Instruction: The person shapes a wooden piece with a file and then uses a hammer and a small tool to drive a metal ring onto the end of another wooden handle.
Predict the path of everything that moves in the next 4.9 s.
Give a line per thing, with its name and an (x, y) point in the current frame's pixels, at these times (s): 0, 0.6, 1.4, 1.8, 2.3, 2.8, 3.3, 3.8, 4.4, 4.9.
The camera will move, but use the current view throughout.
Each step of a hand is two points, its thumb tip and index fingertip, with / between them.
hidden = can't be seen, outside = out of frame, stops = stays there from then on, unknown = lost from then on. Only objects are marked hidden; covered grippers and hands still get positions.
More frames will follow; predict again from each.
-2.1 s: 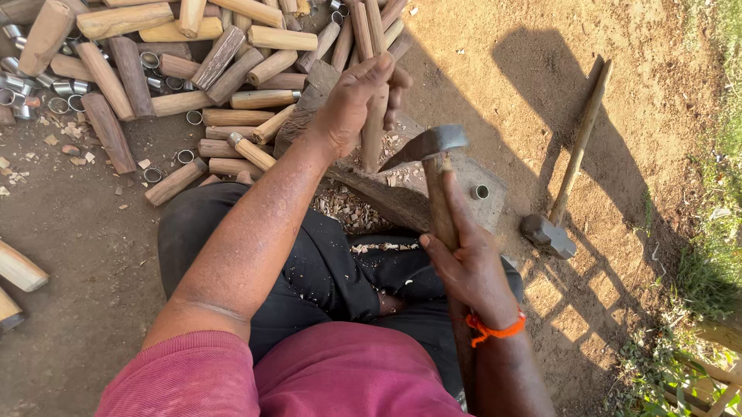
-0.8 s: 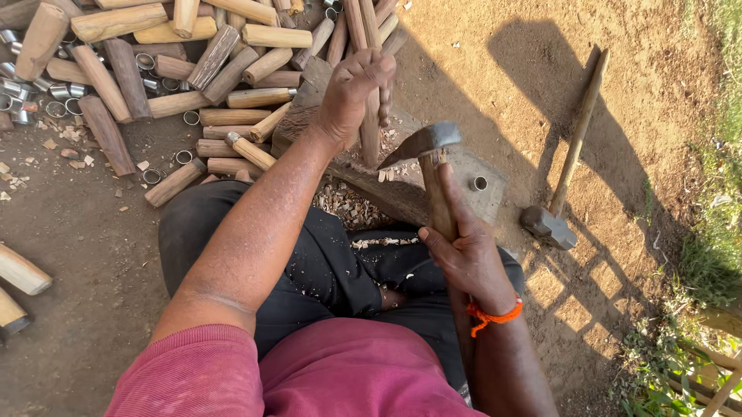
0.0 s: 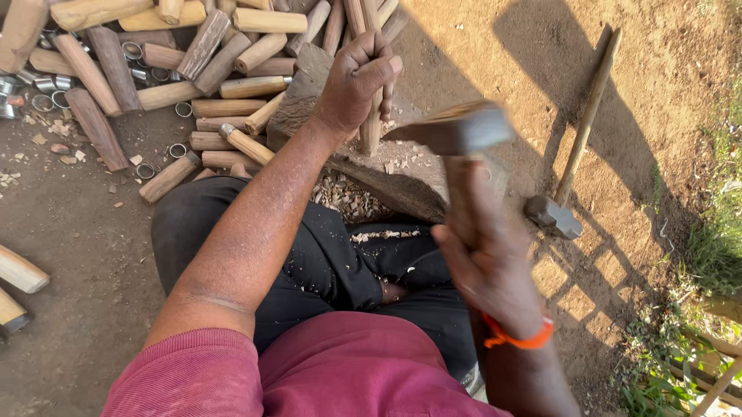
short wooden handle piece: (371, 110) (370, 114) (381, 103) (387, 105) (387, 108) (359, 74) (387, 64) (509, 141) (516, 143) (510, 139)
long-handled adze with pointed blade: (464, 208) (515, 223) (468, 201) (466, 210) (446, 199) (452, 216) (509, 240) (501, 284) (664, 308) (613, 243)
left hand: (399, 63)/(385, 76) (392, 61)/(383, 78) (394, 57)/(394, 57) (411, 78)/(403, 48) (411, 99)/(416, 67) (346, 32)/(356, 28) (406, 87)/(394, 55) (518, 159)/(519, 128) (512, 165)/(515, 135) (510, 165)/(512, 134)
right hand: (439, 229)/(473, 161) (465, 238)/(533, 159) (443, 223)/(472, 161) (442, 223)/(481, 164) (441, 231)/(477, 155) (432, 234)/(466, 178) (511, 272)/(512, 217) (483, 297)/(521, 257) (620, 324)/(715, 290) (586, 266)/(644, 206)

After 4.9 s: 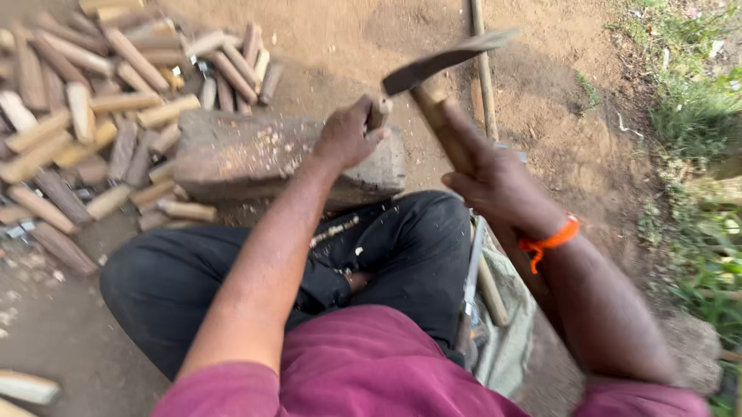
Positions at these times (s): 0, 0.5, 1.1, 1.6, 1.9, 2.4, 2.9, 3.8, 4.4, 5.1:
short wooden handle piece: (378, 116) (384, 122) (349, 119) (304, 150) (278, 138) (280, 145) (237, 167) (258, 143) (269, 147) (265, 146)
long-handled adze with pointed blade: (461, 151) (655, 203) (419, 227) (393, 233) stops
small hammer with blunt head: (492, 290) (492, 290) hidden hidden hidden hidden hidden (618, 236) (396, 93) (298, 169)
left hand: (391, 135)/(378, 111) (389, 144)/(379, 114) (350, 127)/(336, 98) (295, 171)/(287, 152) (289, 157)/(278, 133) (287, 161)/(279, 149) (262, 183)/(248, 163) (275, 157)/(258, 150) stops
right hand: (454, 181)/(456, 108) (467, 176)/(471, 108) (407, 240)/(422, 184) (482, 220)/(490, 207) (475, 238)/(490, 222) (467, 255)/(478, 253) (465, 261)/(468, 253) (607, 185)/(640, 186) (364, 174)/(402, 85) (332, 191)/(316, 126)

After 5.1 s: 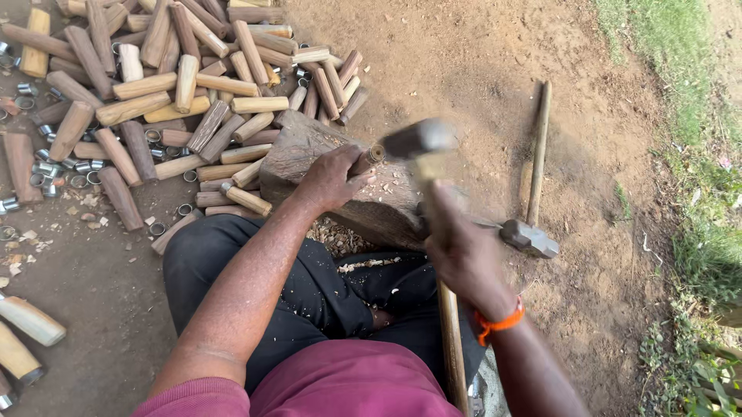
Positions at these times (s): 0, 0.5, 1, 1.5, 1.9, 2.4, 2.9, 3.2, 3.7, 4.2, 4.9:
short wooden handle piece: (366, 161) (373, 163) (366, 227) (372, 227) (373, 227) (375, 229) (372, 233) stops
small hammer with blunt head: (438, 208) (460, 203) (444, 226) (418, 236) (410, 237) (428, 235) (418, 235) (416, 235) (425, 232) (427, 233) (420, 235)
left hand: (375, 178)/(363, 162) (382, 181)/(370, 172) (379, 222)/(376, 223) (385, 222)/(382, 221) (391, 226)/(380, 225) (387, 224)/(382, 224) (382, 221)/(384, 223) (381, 219)/(384, 225) (371, 214)/(383, 221) (369, 212)/(376, 224) (364, 209)/(378, 223)
right hand: (446, 232)/(470, 177) (439, 238)/(476, 167) (420, 256)/(458, 194) (415, 266)/(431, 205) (413, 267)/(421, 205) (414, 268)/(424, 207) (419, 266)/(426, 203) (420, 265)/(425, 202) (421, 261)/(428, 199) (419, 264)/(425, 203) (417, 265)/(420, 204)

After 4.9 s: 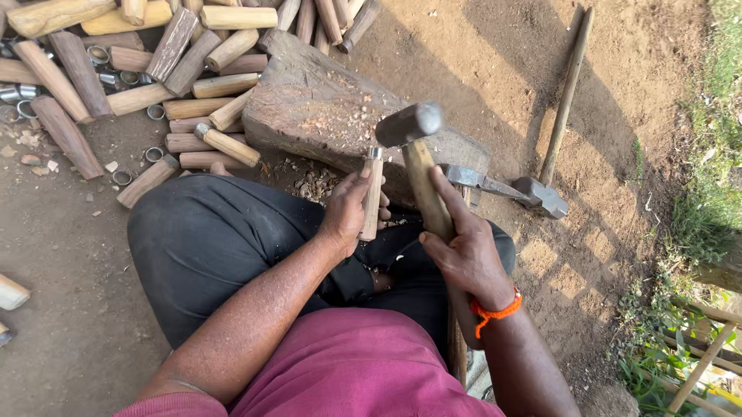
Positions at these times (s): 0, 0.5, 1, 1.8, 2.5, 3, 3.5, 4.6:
short wooden handle piece: (371, 196) (370, 195) (369, 195) (360, 105) (361, 102) (344, 137) (350, 191) (322, 180)
small hammer with blunt head: (431, 206) (432, 206) (432, 206) (545, 201) (479, 180) (454, 184) (408, 216) (410, 267)
metal ferrule ring: (374, 153) (373, 153) (371, 151) hidden hidden (344, 96) hidden (335, 149)
left hand: (367, 168)/(380, 183) (368, 170)/(379, 181) (368, 169)/(378, 181) (379, 117)/(369, 102) (374, 119)/(367, 98) (371, 137)/(362, 134) (375, 177)/(369, 176) (332, 202)/(320, 155)
right hand: (424, 239)/(435, 169) (422, 239)/(434, 166) (422, 239)/(436, 168) (516, 267)/(577, 194) (452, 216)/(511, 138) (432, 221)/(471, 143) (402, 245)/(412, 176) (402, 295)/(406, 225)

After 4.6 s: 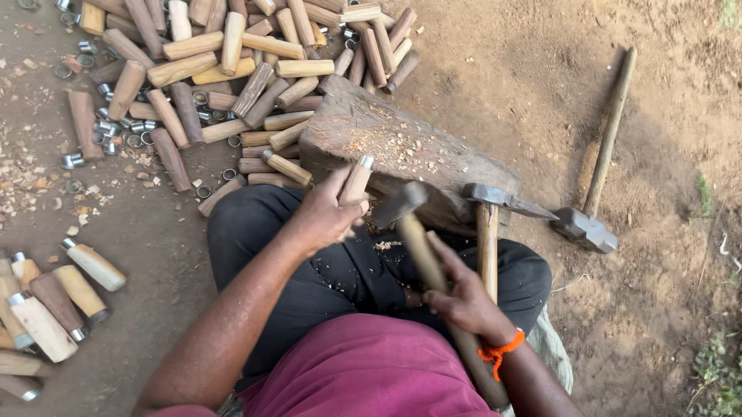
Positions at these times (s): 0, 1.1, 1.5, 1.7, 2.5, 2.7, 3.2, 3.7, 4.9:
short wooden handle piece: (354, 188) (371, 120) (371, 121) (373, 119) (376, 121) (377, 122) (372, 119) (373, 117) (380, 119)
long-handled adze with pointed blade: (487, 249) (487, 172) (418, 163) (434, 158) (429, 164) (421, 155) (436, 158) (432, 164) (426, 156)
small hammer with blunt head: (431, 269) (409, 266) stops
left hand: (361, 206)/(353, 167) (381, 80)/(379, 90) (381, 87)/(381, 98) (383, 87)/(383, 100) (388, 93)/(386, 109) (388, 92)/(385, 107) (382, 91)/(385, 104) (380, 87)/(384, 102) (398, 88)/(397, 100)
right hand: (423, 294)/(428, 230) (479, 226)/(515, 154) (427, 221)/(435, 153) (436, 216)/(450, 150) (428, 220)/(438, 154) (429, 215)/(436, 149) (435, 214)/(447, 150) stops

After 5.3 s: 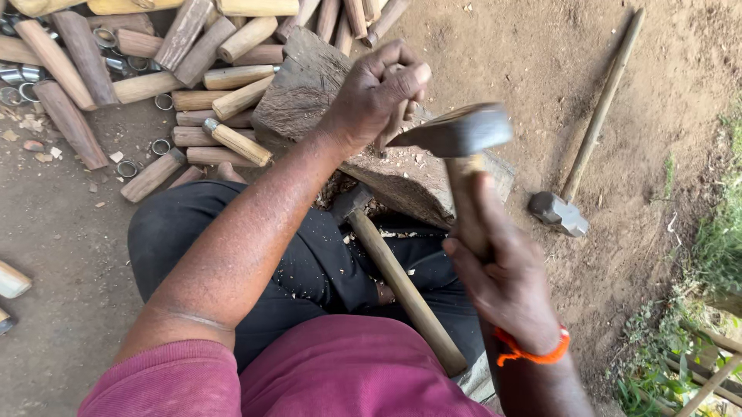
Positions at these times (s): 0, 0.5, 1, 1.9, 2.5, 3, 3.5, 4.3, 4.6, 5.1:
short wooden handle piece: (390, 112) (386, 117) (390, 118) (403, 108) (381, 120) (382, 121) (385, 117) (386, 102) (392, 103) (409, 97)
long-handled adze with pointed blade: (470, 214) (469, 216) (456, 212) (464, 210) (462, 211) (475, 219) (468, 219) (454, 217) stops
left hand: (425, 77)/(418, 89) (415, 78)/(410, 90) (415, 85)/(409, 96) (417, 83)/(420, 77) (411, 84)/(404, 90) (417, 89)/(407, 95) (421, 85)/(413, 92) (418, 76)/(418, 80) (427, 84)/(418, 84) (434, 90)/(431, 77)
right hand: (448, 246)/(480, 181) (446, 248)/(475, 179) (442, 243)/(470, 172) (441, 241)/(464, 178) (443, 244)/(479, 176) (444, 244)/(483, 177) (444, 245)/(480, 180) (433, 241)/(462, 174) (435, 239)/(460, 171) (440, 238)/(468, 172)

